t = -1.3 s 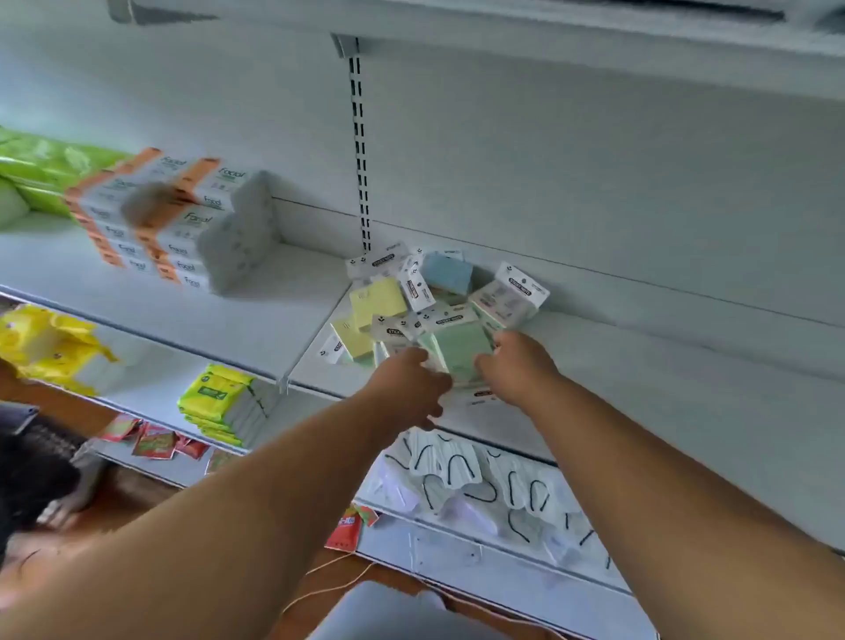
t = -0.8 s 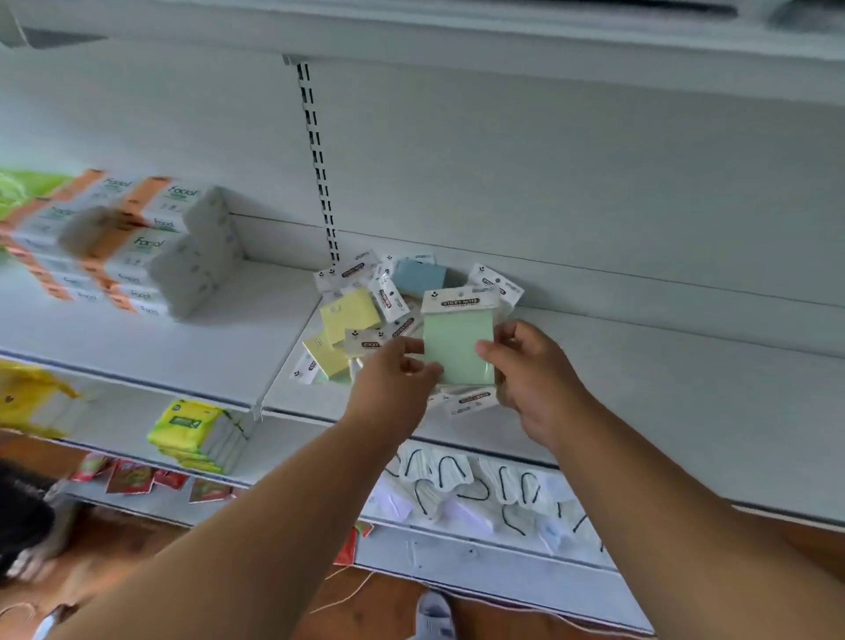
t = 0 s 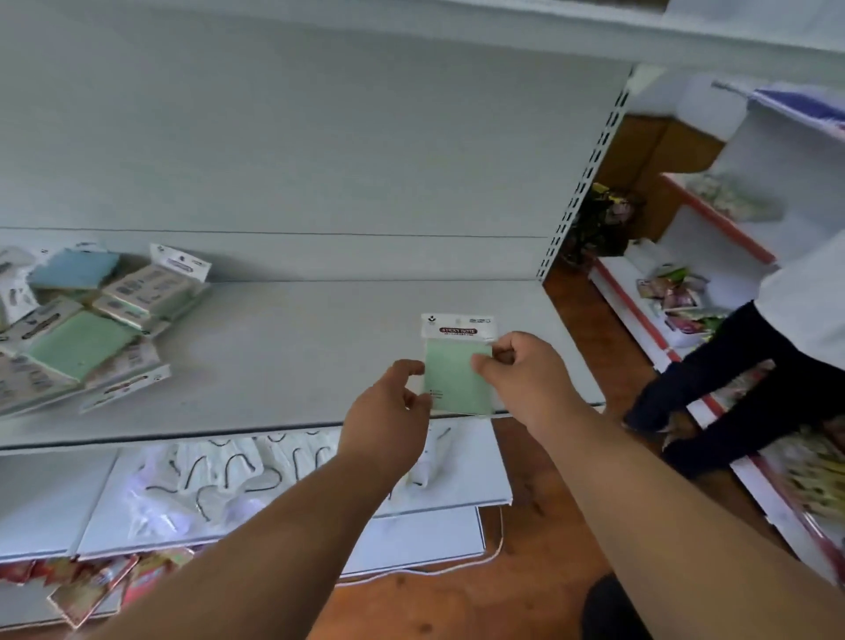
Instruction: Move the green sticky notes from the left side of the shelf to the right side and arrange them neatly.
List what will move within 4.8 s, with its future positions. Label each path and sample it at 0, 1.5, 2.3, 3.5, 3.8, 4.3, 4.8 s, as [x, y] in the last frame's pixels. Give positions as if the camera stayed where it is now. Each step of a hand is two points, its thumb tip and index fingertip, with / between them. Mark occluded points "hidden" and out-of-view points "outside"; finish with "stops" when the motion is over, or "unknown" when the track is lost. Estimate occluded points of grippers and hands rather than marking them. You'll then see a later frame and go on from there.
green sticky note pack: [458, 366] [518, 302] [518, 302] [518, 302] hidden hidden hidden
green sticky note pack: [71, 340] [71, 340] [70, 339] [437, 328] [511, 317] [508, 312] [521, 305]
left hand: [423, 390]/[426, 364] [368, 343]/[361, 338] [55, 368]/[62, 384] [413, 348]/[402, 330] [495, 327]/[486, 311] [506, 317]/[493, 304] [454, 327]/[437, 307]
right hand: [473, 352]/[484, 352] [413, 307]/[429, 312] [67, 335]/[90, 316] [453, 306]/[461, 318] [531, 296]/[537, 311] [532, 290]/[542, 297] [457, 278]/[466, 283]

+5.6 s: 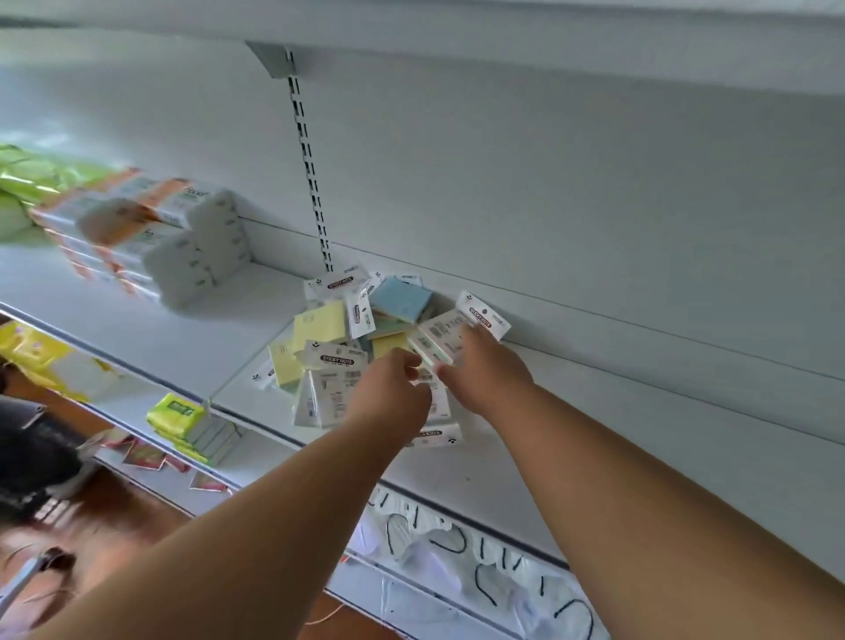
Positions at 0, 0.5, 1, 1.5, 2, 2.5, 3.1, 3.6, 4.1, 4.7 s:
green sticky note pack: [456, 329] [449, 350] [610, 411] outside outside outside outside outside outside hidden
green sticky note pack: hidden hidden [447, 338] [447, 338] [447, 338] [447, 338] [457, 344] [463, 337] [612, 399] outside
left hand: [420, 379]/[416, 354] [430, 372]/[429, 308] [594, 440]/[585, 415] outside outside [731, 486]/[720, 479] [428, 372]/[428, 336] [432, 331]/[429, 350] [578, 408]/[579, 409] outside
right hand: [442, 362]/[459, 337] [467, 350]/[465, 347] [638, 438]/[626, 450] outside outside [800, 451]/[806, 450] [461, 376]/[456, 343] [491, 353]/[482, 345] [647, 400]/[650, 420] outside

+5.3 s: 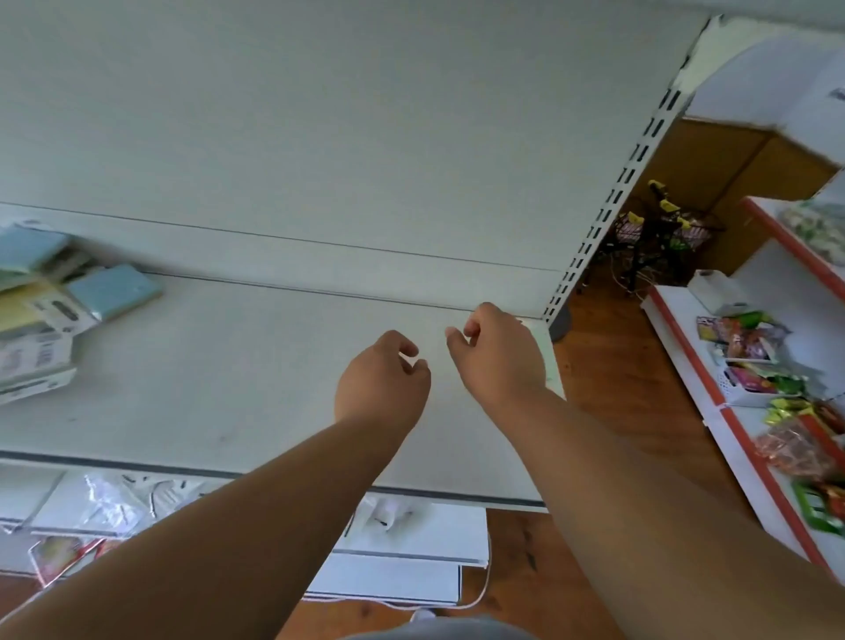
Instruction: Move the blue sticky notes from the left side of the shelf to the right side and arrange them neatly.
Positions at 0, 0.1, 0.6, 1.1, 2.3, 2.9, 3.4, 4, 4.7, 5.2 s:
blue sticky note pack: [33, 363] [33, 363] [33, 363] outside [381, 344] [385, 340] [389, 337] [389, 337] hidden hidden
blue sticky note pack: [104, 296] [104, 296] [104, 296] [104, 296] [104, 296] [104, 296] [101, 290] [124, 314] [392, 326] [397, 344]
left hand: [418, 355]/[414, 348] [361, 356]/[356, 348] outside outside [347, 354]/[338, 356] [342, 337]/[328, 335] [66, 320]/[64, 318] [71, 331]/[78, 319] [350, 331]/[351, 339] [346, 348]/[342, 352]
right hand: [454, 323]/[472, 332] [391, 318]/[411, 328] [28, 359]/[73, 346] outside [396, 329]/[407, 344] [371, 316]/[378, 316] [117, 298]/[133, 277] [127, 308]/[161, 290] [407, 308]/[420, 323] [393, 316]/[402, 320]

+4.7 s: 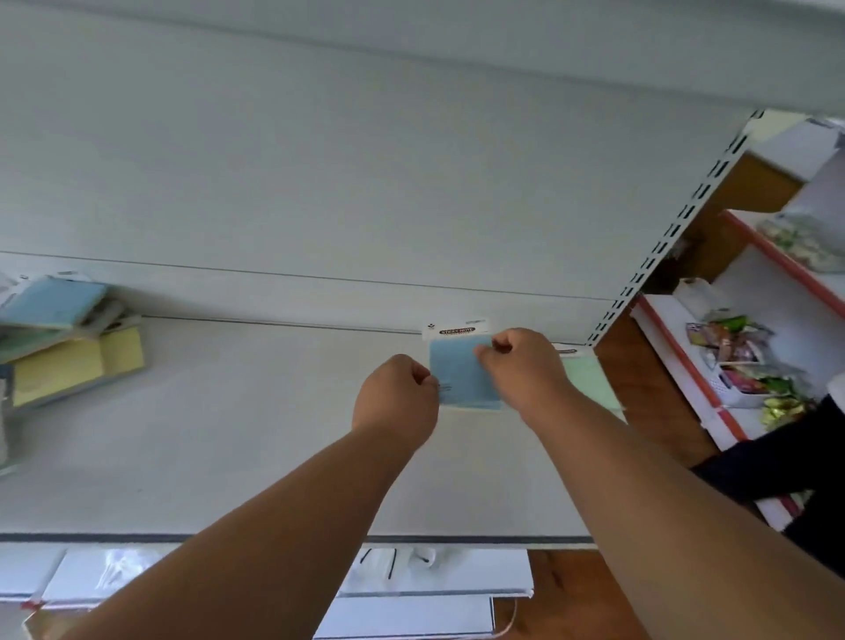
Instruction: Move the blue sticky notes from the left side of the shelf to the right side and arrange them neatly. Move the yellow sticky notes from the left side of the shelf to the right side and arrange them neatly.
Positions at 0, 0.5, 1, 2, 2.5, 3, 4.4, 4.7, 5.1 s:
blue sticky note pack: [51, 302] [51, 302] [51, 302] [252, 389] [483, 480] stops
green sticky note pack: outside outside outside outside outside outside [87, 381] [309, 415] [569, 388]
left hand: [423, 374]/[424, 382] [419, 391]/[412, 395] [66, 363]/[74, 349] [205, 407]/[216, 392] [453, 483]/[437, 459] [445, 477]/[429, 458] outside [231, 458]/[232, 458] [548, 421]/[537, 444]
right hand: [476, 347]/[489, 361] [462, 355]/[470, 359] [99, 334]/[113, 323] [252, 342]/[277, 347] [490, 442]/[519, 441] [484, 436]/[495, 429] [53, 360]/[66, 384] [312, 404]/[321, 403] [591, 371]/[604, 365]

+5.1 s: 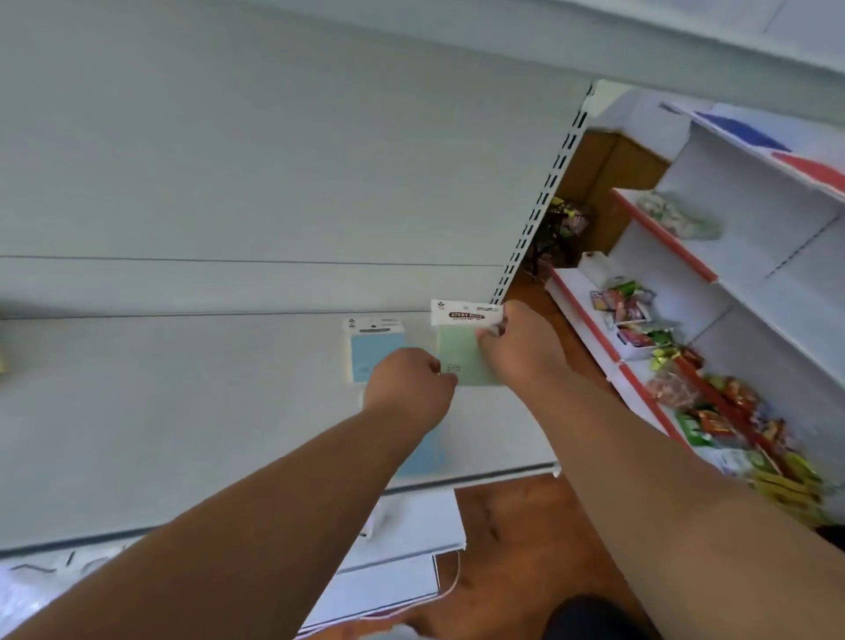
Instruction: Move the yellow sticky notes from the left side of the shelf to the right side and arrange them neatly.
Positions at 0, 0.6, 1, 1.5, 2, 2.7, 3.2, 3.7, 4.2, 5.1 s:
yellow sticky note pack: outside outside outside outside outside [252, 364] [271, 359] [274, 355] [274, 355] hidden
yellow sticky note pack: outside outside outside outside outside outside outside outside outside [241, 353]
left hand: [446, 374]/[437, 395] [457, 344]/[441, 341] [244, 370]/[236, 375] outside outside [198, 376]/[196, 369] [238, 362]/[220, 359] outside outside [197, 372]/[195, 356]
right hand: [483, 326]/[495, 320] [472, 304]/[488, 288] [254, 319]/[270, 317] outside outside [258, 333]/[272, 347] [281, 326]/[294, 319] outside outside [249, 341]/[267, 348]

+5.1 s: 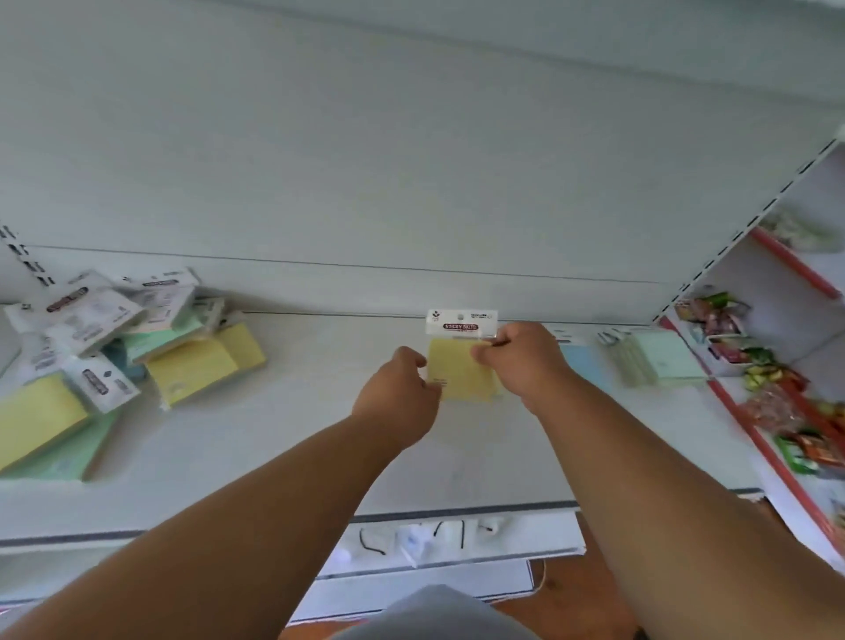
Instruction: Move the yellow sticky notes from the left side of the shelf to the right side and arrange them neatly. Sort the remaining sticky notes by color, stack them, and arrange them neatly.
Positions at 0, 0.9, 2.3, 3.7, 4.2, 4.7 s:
yellow sticky note pack: [462, 359] [479, 361] stops
green sticky note pack: [83, 311] [83, 311] [200, 348] [714, 451] hidden hidden
left hand: [436, 375]/[422, 359] [299, 373]/[295, 366] [148, 365]/[144, 370] [697, 458]/[704, 454] [666, 458]/[642, 456] [229, 520]/[219, 530]
right hand: [471, 349]/[495, 357] [334, 341]/[348, 340] [196, 325]/[192, 335] [715, 421]/[752, 441] [672, 411]/[685, 416] [287, 454]/[306, 456]

